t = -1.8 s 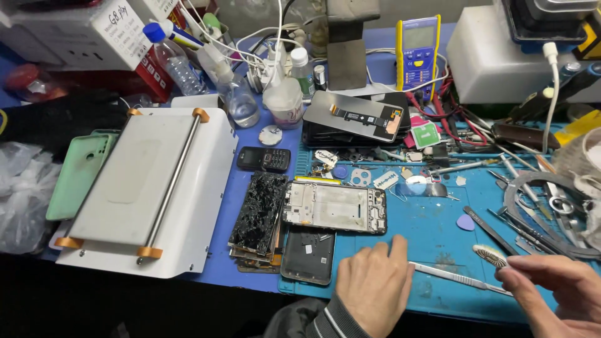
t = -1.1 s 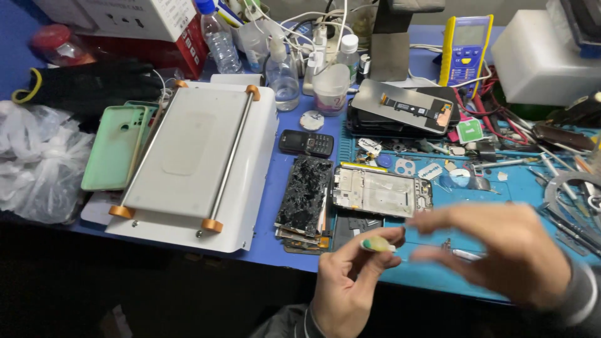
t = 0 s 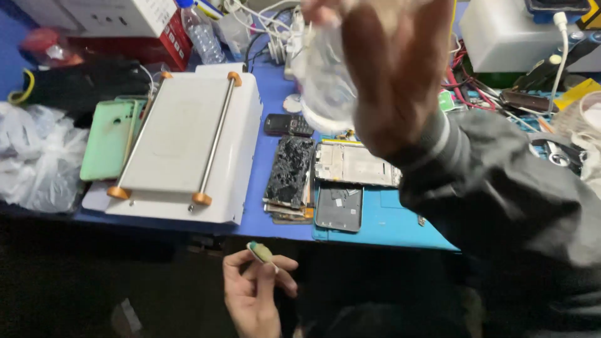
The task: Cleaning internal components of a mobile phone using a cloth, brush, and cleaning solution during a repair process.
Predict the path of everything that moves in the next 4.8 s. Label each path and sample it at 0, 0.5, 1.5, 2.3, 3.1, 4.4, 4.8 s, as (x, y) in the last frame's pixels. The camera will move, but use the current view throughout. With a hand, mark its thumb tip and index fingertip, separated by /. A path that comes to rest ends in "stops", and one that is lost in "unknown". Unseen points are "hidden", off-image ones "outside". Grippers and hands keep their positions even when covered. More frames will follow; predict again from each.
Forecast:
small white toothbrush with green bristles: (262, 253) (213, 311) (238, 290) (321, 243) (542, 213) (485, 220) (474, 219)
clear plastic spray bottle: (329, 77) (311, 304) (278, 32) (254, 81) stops
small black circuit board: (421, 222) (421, 222) (421, 222) (421, 222) (421, 222) (457, 202) (455, 205)
left hand: (268, 265)/(257, 254) (216, 324)/(213, 316) (243, 301)/(232, 292) (331, 251)/(311, 240) (426, 238)/(427, 221) (459, 198)/(452, 189) (459, 202)/(455, 191)
right hand: (323, 62)/(329, 12) (253, 325)/(247, 312) outside (358, 146)/(361, 129) (536, 221)/(538, 200) (490, 233)/(507, 225) (479, 233)/(491, 224)

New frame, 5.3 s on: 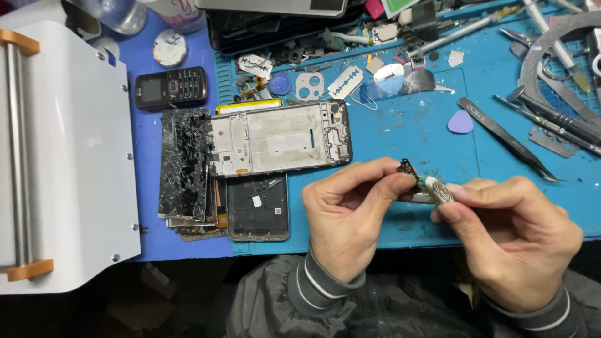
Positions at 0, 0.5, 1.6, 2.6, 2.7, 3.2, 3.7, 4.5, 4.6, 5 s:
small white toothbrush with green bristles: (438, 191) (424, 170) (427, 184) (454, 195) (441, 194) (430, 193) (427, 191) (435, 184) (427, 189) (429, 185)
small black circuit board: (408, 173) (410, 166) (409, 168) (390, 172) (391, 172) (403, 174) (403, 178) (415, 180) stops
left hand: (409, 186)/(404, 167) (407, 175)/(405, 165) (409, 180)/(407, 165) (383, 177)/(383, 160) (388, 180)/(387, 163) (398, 184)/(396, 169) (403, 188)/(400, 176) (406, 190)/(403, 176) (411, 194)/(409, 180) (411, 195)/(410, 182)
right hand: (442, 212)/(461, 203) (432, 190)/(443, 176) (439, 204)/(450, 190) (453, 217)/(470, 207) (451, 211)/(470, 202) (440, 215)/(458, 205) (435, 213)/(455, 204) (434, 212)/(457, 204) (435, 204)/(455, 199) (433, 206)/(456, 197)

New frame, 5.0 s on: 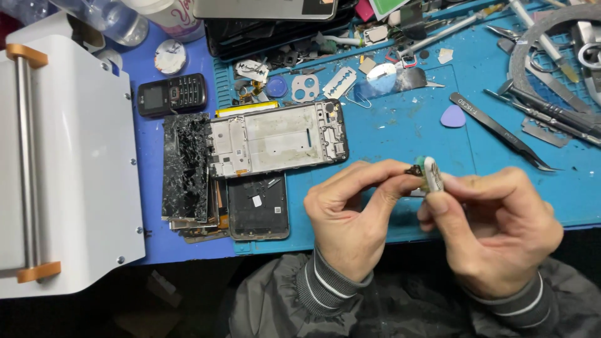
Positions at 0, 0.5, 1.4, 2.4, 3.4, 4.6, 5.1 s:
small white toothbrush with green bristles: (432, 176) (425, 182) (423, 196) (431, 179) (422, 182) (448, 167) (423, 161)
small black circuit board: (415, 172) (405, 177) (392, 166) (403, 165) (395, 158) (391, 163) (398, 164)
left hand: (415, 185)/(414, 172) (408, 183)/(403, 172) (395, 178)/(389, 164) (398, 176)/(394, 162) (392, 173)/(387, 159) stops
right hand: (437, 196)/(459, 187) (427, 203)/(449, 195) (431, 215)/(452, 206) (436, 205)/(457, 196) (426, 204)/(447, 198) (456, 189)/(487, 184) (419, 189)/(449, 182)

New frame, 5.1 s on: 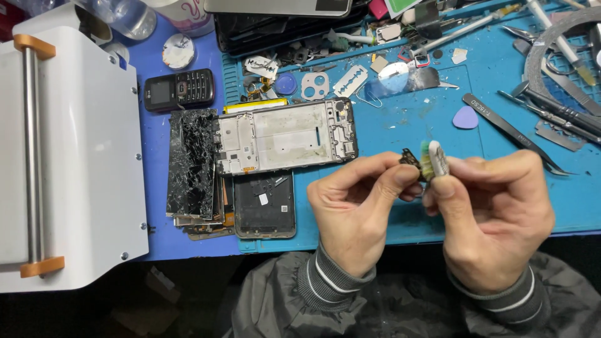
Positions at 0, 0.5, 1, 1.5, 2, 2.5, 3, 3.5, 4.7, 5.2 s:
small white toothbrush with green bristles: (437, 161) (428, 170) (440, 171) (433, 164) (428, 181) (438, 168) (425, 177) (435, 177) (427, 181) (433, 186)
right hand: (431, 189)/(463, 182) (432, 189)/(463, 183) (435, 196)/(464, 189) (434, 195)/(467, 187) (431, 198)/(463, 190) (432, 200)/(467, 194) (428, 198)/(460, 193) (432, 205)/(459, 196) (433, 206)/(464, 200) (435, 204)/(462, 195)

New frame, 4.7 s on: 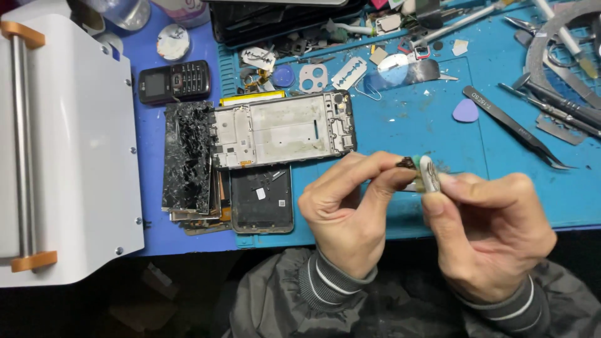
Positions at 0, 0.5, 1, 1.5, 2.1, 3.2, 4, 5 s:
small white toothbrush with green bristles: (428, 175) (434, 180) (465, 190) (469, 121) (470, 127) (503, 161) (468, 167) (451, 154)
small black circuit board: (407, 164) (409, 162) (394, 145) (415, 156) (428, 164) (431, 172) stops
left hand: (413, 174)/(406, 161) (410, 170)/(404, 158) (389, 158)/(386, 142) (405, 157)/(414, 129) (399, 151)/(416, 148) (403, 157)/(403, 154) (410, 161)/(408, 147) (421, 165)/(418, 159)
right hand: (434, 200)/(467, 194) (436, 198)/(464, 189) (471, 212)/(496, 199) (467, 162)/(476, 137) (447, 174)/(462, 152) (457, 203)/(471, 183) (447, 214)/(450, 191) (454, 175)/(488, 156)

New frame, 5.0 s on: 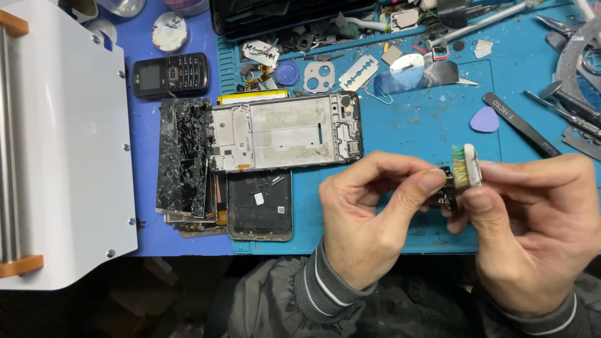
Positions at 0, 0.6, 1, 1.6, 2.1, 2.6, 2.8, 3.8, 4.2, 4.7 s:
small white toothbrush with green bristles: (468, 167) (473, 172) (457, 182) (459, 180) (478, 180) (457, 174) (451, 182) (452, 178) (450, 175) (444, 190)
small black circuit board: (446, 190) (450, 194) (439, 189) (443, 193) (422, 182) (444, 200) (437, 194) (439, 199) (437, 198) (431, 183)
left hand: (436, 183)/(433, 176) (442, 187)/(440, 176) (433, 182)/(431, 177) (437, 184)/(433, 180) (412, 171)/(409, 165) (437, 186)/(434, 183) (430, 183)/(429, 179) (436, 186)/(433, 182) (438, 186)/(434, 180) (432, 185)/(432, 180)
right hand: (470, 190)/(508, 172) (458, 201)/(485, 197) (451, 206)/(473, 203) (450, 202)/(470, 199) (466, 207)/(494, 207) (455, 199)/(482, 195) (449, 200)/(474, 198) (449, 201)/(470, 198) (450, 200)/(474, 195) (448, 204)/(468, 199)

